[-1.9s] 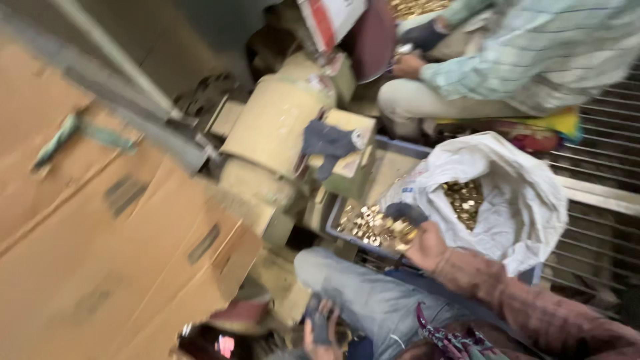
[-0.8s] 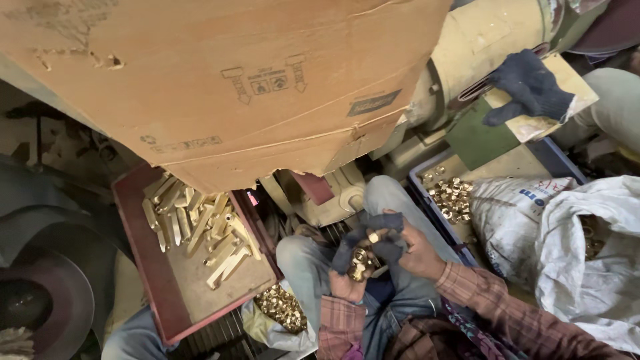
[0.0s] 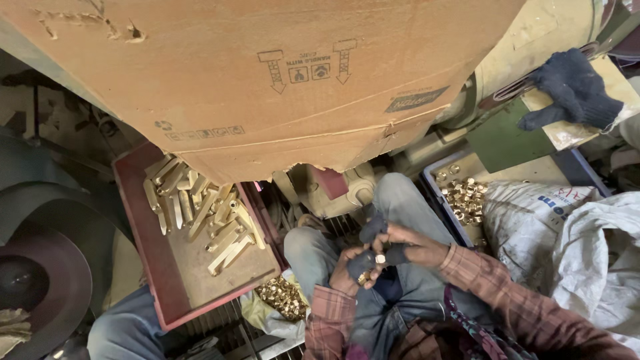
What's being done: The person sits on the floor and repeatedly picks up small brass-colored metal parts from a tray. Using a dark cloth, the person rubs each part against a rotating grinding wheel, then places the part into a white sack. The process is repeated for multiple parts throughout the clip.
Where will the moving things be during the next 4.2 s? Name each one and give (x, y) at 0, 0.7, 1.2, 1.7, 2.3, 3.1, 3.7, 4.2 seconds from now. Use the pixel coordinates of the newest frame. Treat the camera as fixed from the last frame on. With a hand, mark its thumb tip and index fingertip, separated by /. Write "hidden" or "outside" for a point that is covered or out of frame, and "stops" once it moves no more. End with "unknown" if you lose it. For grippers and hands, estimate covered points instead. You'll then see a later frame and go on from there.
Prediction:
small brass nut: (380, 259) (361, 230) (346, 204) (343, 197) (346, 199) (343, 197) (344, 204) (341, 197)
left hand: (365, 250)/(377, 257) (357, 240)/(361, 230) (347, 214)/(347, 205) (339, 218)/(342, 204) (343, 210)/(344, 204) (340, 211)/(342, 201) (339, 215)/(341, 207) (338, 210)/(341, 200)
right hand: (394, 255)/(367, 231) (376, 245)/(370, 234) (369, 215)/(356, 207) (361, 210)/(349, 204) (363, 212)/(352, 204) (358, 208)/(346, 201) (363, 217)/(349, 209) (353, 208)/(346, 203)

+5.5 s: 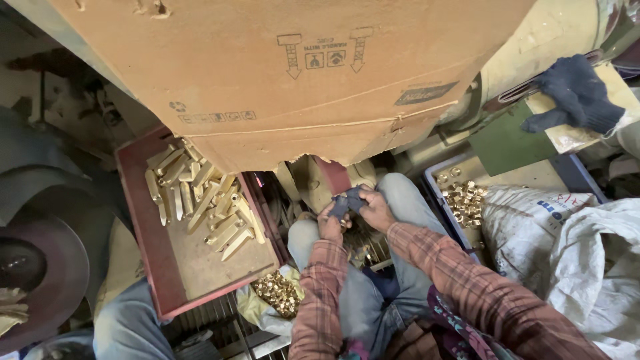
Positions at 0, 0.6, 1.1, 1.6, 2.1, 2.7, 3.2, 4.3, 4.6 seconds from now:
small brass nut: (344, 194) (346, 196) (346, 194) (347, 196) (345, 193) (346, 195) (347, 195) (349, 195) (432, 184)
left hand: (339, 211)/(342, 198) (341, 210)/(344, 203) (341, 210)/(343, 199) (340, 216)/(342, 202) (340, 211)/(342, 198) (340, 213)/(343, 200) (341, 208)/(343, 200) (344, 208)/(348, 202) (352, 221)/(361, 220)
right hand: (360, 208)/(349, 200) (363, 209)/(353, 201) (363, 207)/(351, 198) (366, 211)/(353, 202) (362, 208)/(351, 200) (365, 208)/(355, 201) (364, 209)/(352, 200) (369, 209)/(358, 202) (445, 204)/(440, 189)

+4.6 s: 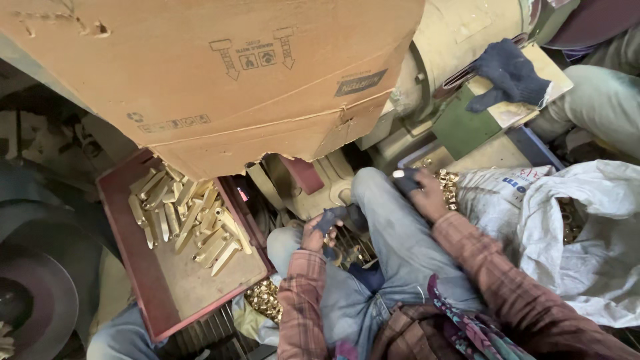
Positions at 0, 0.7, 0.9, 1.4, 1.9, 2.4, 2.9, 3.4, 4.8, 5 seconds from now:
small brass nut: hidden hidden (323, 213) (321, 195) (320, 193) (322, 198) (320, 193) (322, 199) (320, 192) (320, 192)
left hand: (329, 217)/(338, 215) (320, 208)/(338, 208) (318, 209)/(328, 204) (320, 208)/(322, 200) (320, 204)/(322, 199) (319, 216)/(320, 202) (319, 205)/(321, 198) (318, 209)/(321, 204) (319, 206)/(322, 197) (319, 202)/(323, 197)
right hand: (412, 190)/(406, 177) (351, 233)/(341, 224) (343, 221)/(332, 213) (339, 205)/(328, 200) (337, 203)/(326, 198) (338, 206)/(328, 200) (333, 202)/(323, 196) (337, 208)/(326, 201) (337, 202)/(326, 196) (335, 200)/(324, 195)

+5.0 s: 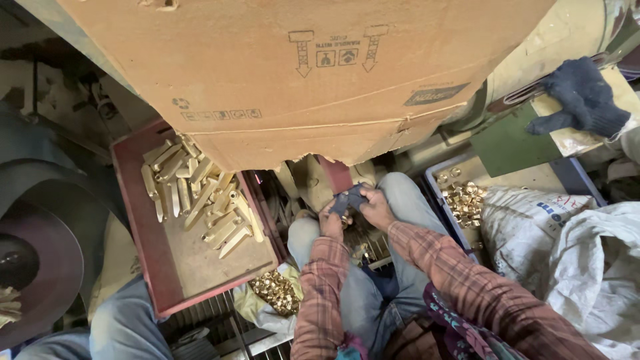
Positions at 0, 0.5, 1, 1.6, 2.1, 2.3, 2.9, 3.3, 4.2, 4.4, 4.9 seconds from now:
small brass nut: hidden hidden hidden hidden hidden hidden hidden hidden (368, 256) (374, 257) (368, 237)
left hand: (342, 203)/(346, 198) (340, 215)/(343, 203) (343, 203)/(345, 198) (341, 214)/(345, 205) (340, 209)/(344, 196) (341, 207)/(345, 197) (342, 210)/(345, 201) (343, 203)/(346, 196) (340, 249)/(362, 229) (337, 260)/(369, 220) (342, 236)/(355, 231)
right hand: (361, 205)/(350, 198) (363, 214)/(353, 204) (363, 207)/(352, 199) (369, 214)/(358, 205) (363, 206)/(353, 198) (365, 208)/(353, 199) (366, 209)/(356, 201) (365, 206)/(353, 198) (460, 209)/(460, 199) (415, 263)/(403, 247) (394, 247)/(378, 235)

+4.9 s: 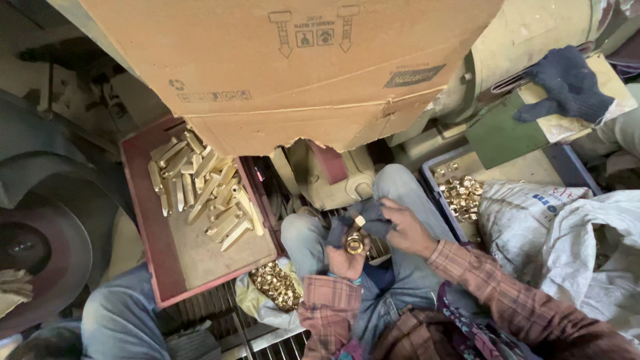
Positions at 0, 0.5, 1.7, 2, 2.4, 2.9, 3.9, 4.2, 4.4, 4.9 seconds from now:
small brass nut: (359, 221) (344, 192) (343, 185) (343, 188) (343, 185) (345, 191) (346, 188) (344, 186) (342, 184) (346, 187)
left hand: (335, 223)/(347, 217) (343, 203)/(343, 192) stops
right hand: (384, 231)/(369, 219) (363, 202)/(353, 195) (362, 199)/(351, 189) (364, 201)/(351, 191) (356, 194)/(347, 187) (364, 203)/(351, 194) (361, 200)/(349, 191) (362, 200)/(352, 193) (359, 197)/(349, 190) (364, 200)/(353, 192)

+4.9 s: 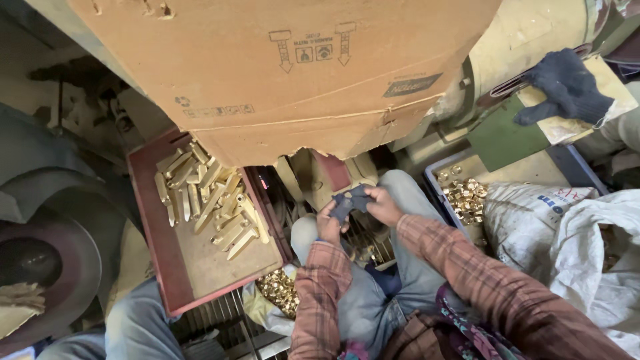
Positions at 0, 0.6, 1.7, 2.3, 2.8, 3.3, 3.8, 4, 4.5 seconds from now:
small brass nut: (348, 195) (344, 189) (345, 191) (407, 185) (451, 196) hidden hidden hidden hidden
small brass nut: hidden hidden hidden (354, 238) (365, 244) (365, 241) (416, 208) (453, 196) hidden
small brass nut: hidden hidden hidden (351, 248) (364, 252) (366, 250) (368, 247) stops
left hand: (341, 210)/(342, 197) (341, 204)/(344, 196) (341, 206)/(344, 195) (346, 224)/(353, 219) (346, 233)/(362, 227) (341, 227)/(363, 211) (353, 237)/(366, 237) (354, 238)/(368, 234) (351, 229)/(365, 228)
right hand: (366, 207)/(355, 199) (361, 202)/(348, 193) (361, 202)/(350, 195) (424, 205)/(416, 194) (461, 208)/(468, 201) (384, 251)/(377, 241) (427, 221)/(423, 212) (466, 208)/(462, 197) (412, 252)/(403, 238)

